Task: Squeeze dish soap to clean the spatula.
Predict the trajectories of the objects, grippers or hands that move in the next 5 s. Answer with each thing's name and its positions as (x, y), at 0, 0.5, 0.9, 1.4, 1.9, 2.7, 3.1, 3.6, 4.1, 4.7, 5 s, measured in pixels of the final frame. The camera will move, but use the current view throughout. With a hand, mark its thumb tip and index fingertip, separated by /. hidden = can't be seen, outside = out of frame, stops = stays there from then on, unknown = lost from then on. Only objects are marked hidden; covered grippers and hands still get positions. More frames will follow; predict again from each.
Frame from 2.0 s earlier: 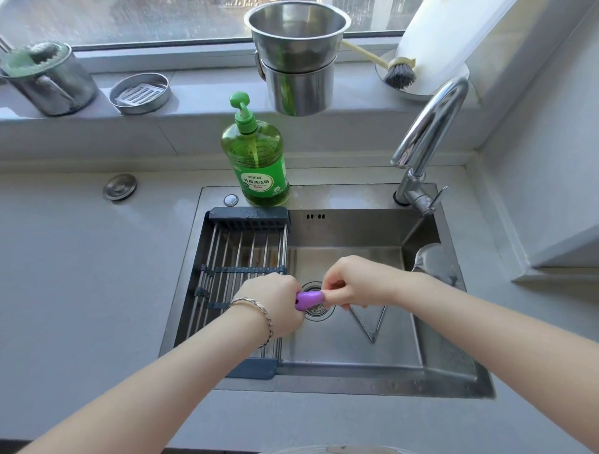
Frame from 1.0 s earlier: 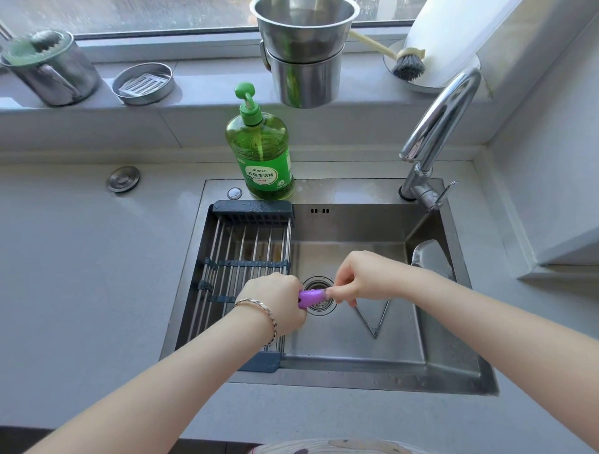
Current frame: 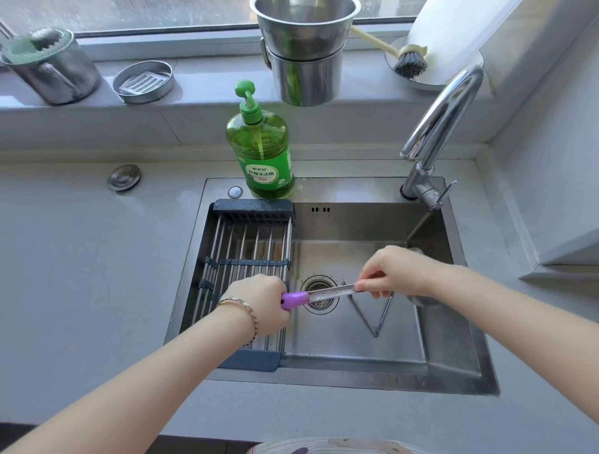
metal spatula with purple handle: (326, 294) (315, 287) (288, 241) (287, 230) (285, 224) (279, 240) (307, 251) (320, 278) (293, 260) (298, 263) (288, 258)
left hand: (285, 303)/(280, 305) (280, 291)/(271, 285) (277, 245)/(247, 243) (273, 233)/(250, 234) (274, 228)/(251, 230) (275, 251)/(277, 266) (351, 263)/(345, 267) (252, 229)/(269, 260) (218, 203)/(241, 236) (225, 209)/(247, 242) (210, 213)/(233, 243)
right hand: (350, 286)/(363, 295) (356, 283)/(356, 295) (270, 138)/(270, 161) (242, 88)/(235, 101) (239, 82)/(235, 97) (304, 153)/(286, 167) (357, 269)/(347, 296) (362, 289)/(403, 310) (342, 266)/(364, 300) (340, 261)/(361, 307) (349, 265)/(346, 247)

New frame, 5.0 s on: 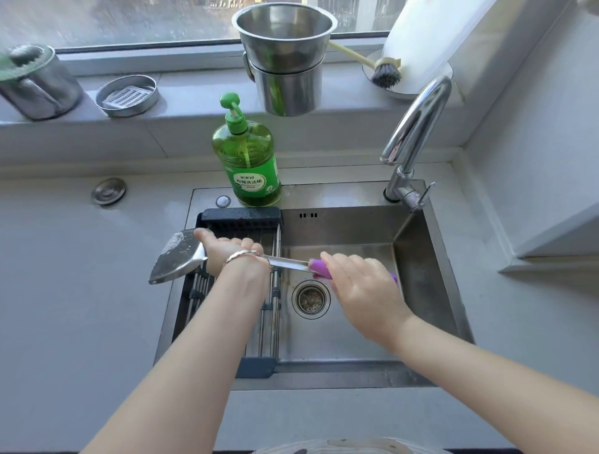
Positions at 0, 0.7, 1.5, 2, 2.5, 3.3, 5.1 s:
metal spatula with purple handle: (279, 262) (268, 254) (274, 254) (289, 273) (283, 268) (266, 263) (270, 275)
left hand: (200, 222)/(224, 250) (190, 223)/(216, 250) (197, 219)/(222, 248) (218, 227)/(239, 258) (210, 221)/(228, 253) (191, 222)/(210, 252) (248, 269)/(234, 255)
right hand: (338, 266)/(334, 250) (327, 262)/(354, 244) (323, 263)/(335, 232) (316, 266)/(346, 300) (320, 268)/(352, 295) (354, 277)/(337, 283) (334, 290)/(345, 300)

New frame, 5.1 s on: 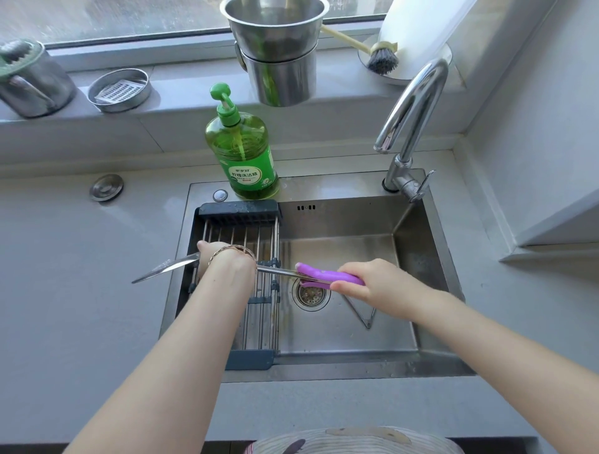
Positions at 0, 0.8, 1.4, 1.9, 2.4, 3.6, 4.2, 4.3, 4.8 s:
metal spatula with purple handle: (266, 269) (275, 245) (252, 235) (247, 240) (249, 230) (246, 218) (257, 213) (271, 215) (279, 239)
left hand: (245, 262)/(231, 249) (218, 213)/(238, 210) (214, 218)/(210, 214) (214, 212)/(210, 210) (210, 206)/(210, 203) (201, 195)/(201, 192) (187, 197)/(207, 206) (204, 204)/(223, 207) (220, 220)/(236, 231)
right hand: (329, 282)/(341, 292) (312, 253)/(320, 285) (216, 93)/(223, 128) (213, 95)/(211, 106) (211, 93)/(209, 105) (212, 84)/(208, 108) (308, 222)/(322, 206) (284, 230)/(309, 210) (292, 226)/(324, 251)

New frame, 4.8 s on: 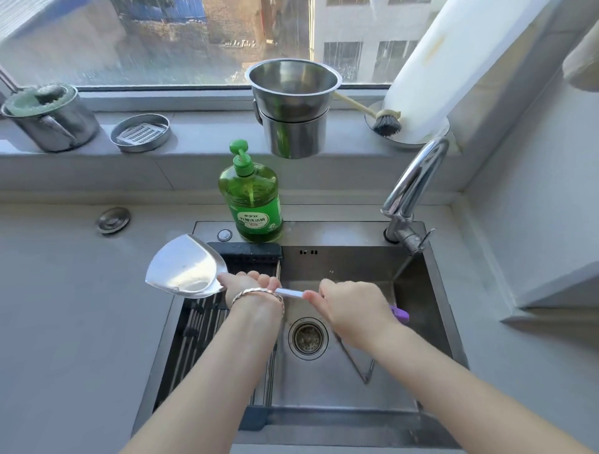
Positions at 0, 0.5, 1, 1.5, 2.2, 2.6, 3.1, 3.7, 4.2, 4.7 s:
metal spatula with purple handle: (285, 292) (294, 300) (291, 306) (294, 309) (285, 309) (276, 303) (295, 303) (303, 310) (308, 346) (329, 322)
left hand: (226, 267)/(243, 282) (234, 270)/(250, 282) (232, 271)/(247, 285) (235, 277)/(255, 276) (264, 299)/(274, 291) unknown
right hand: (299, 283)/(329, 306) (320, 293)/(333, 321) (322, 313)/(342, 342) (325, 318)/(337, 350) (320, 311)/(324, 332) (342, 305)/(341, 344) (353, 314)/(356, 354) (383, 332)/(370, 333) (334, 358)/(322, 301) (336, 375)/(309, 320)

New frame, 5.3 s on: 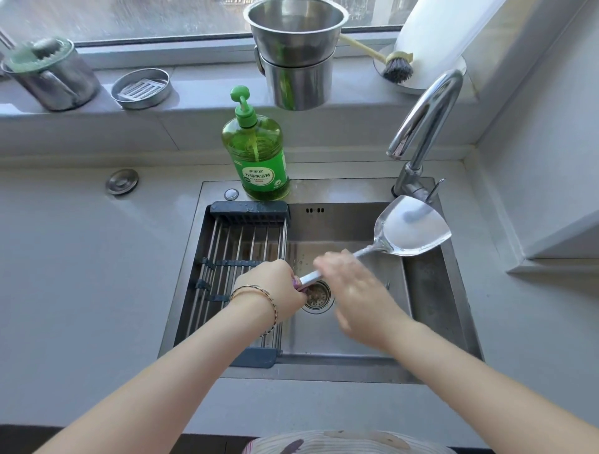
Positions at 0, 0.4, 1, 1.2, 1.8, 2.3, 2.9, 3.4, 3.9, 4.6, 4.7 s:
metal spatula with purple handle: (326, 271) (320, 266) (313, 265) (307, 279) (278, 256) (240, 215) (236, 207) (228, 206) (266, 227) (264, 235) (254, 234)
left hand: (301, 287)/(291, 292) (296, 281)/(289, 282) (290, 279)/(279, 280) (297, 293)/(275, 299) (296, 262)/(265, 265) (264, 215)/(229, 216) (259, 202)/(225, 206) (260, 197)/(217, 203) (301, 229)/(264, 223) (308, 242)/(259, 232) (304, 235)/(251, 230)
right hand: (347, 297)/(325, 257) (356, 293)/(348, 237) (358, 288)/(352, 243) (342, 282)/(326, 267) (307, 252)/(299, 246) (229, 91)/(232, 119) (233, 95)/(232, 109) (302, 146)/(287, 160) (317, 266)/(319, 212) (320, 298)/(323, 227) (332, 297)/(331, 238)

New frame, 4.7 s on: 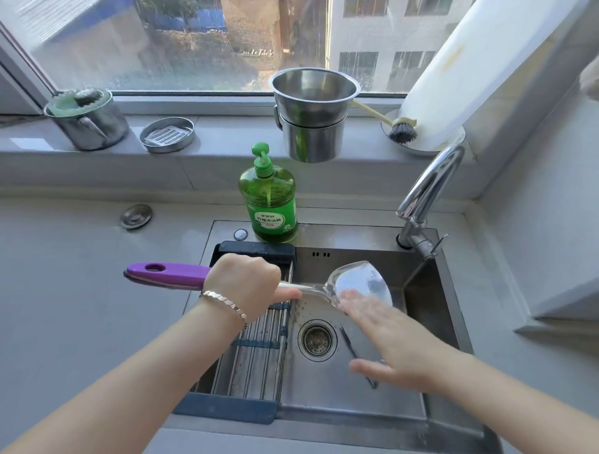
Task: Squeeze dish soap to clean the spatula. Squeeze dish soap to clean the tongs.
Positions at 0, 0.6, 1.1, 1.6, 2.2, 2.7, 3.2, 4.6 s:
metal spatula with purple handle: (268, 285) (269, 288) (272, 292) (259, 288) (292, 309) (297, 314) (280, 311) (331, 328)
metal tongs: (359, 356) (359, 356) (359, 356) (359, 356) (359, 356) (359, 356) (359, 356) (373, 349)
left hand: (316, 289)/(267, 284) (311, 297)/(268, 291) (305, 315)/(267, 289) (306, 285)/(258, 289) (321, 317)/(275, 310) (328, 316)/(276, 310) (326, 315)/(277, 316) (336, 334)/(331, 342)
right hand: (342, 355)/(341, 290) (352, 356)/(342, 288) (337, 349)/(348, 309) (348, 335)/(356, 310) (344, 345)/(375, 324) (359, 332)/(391, 324) (375, 298)/(374, 305) (365, 357)/(370, 358)

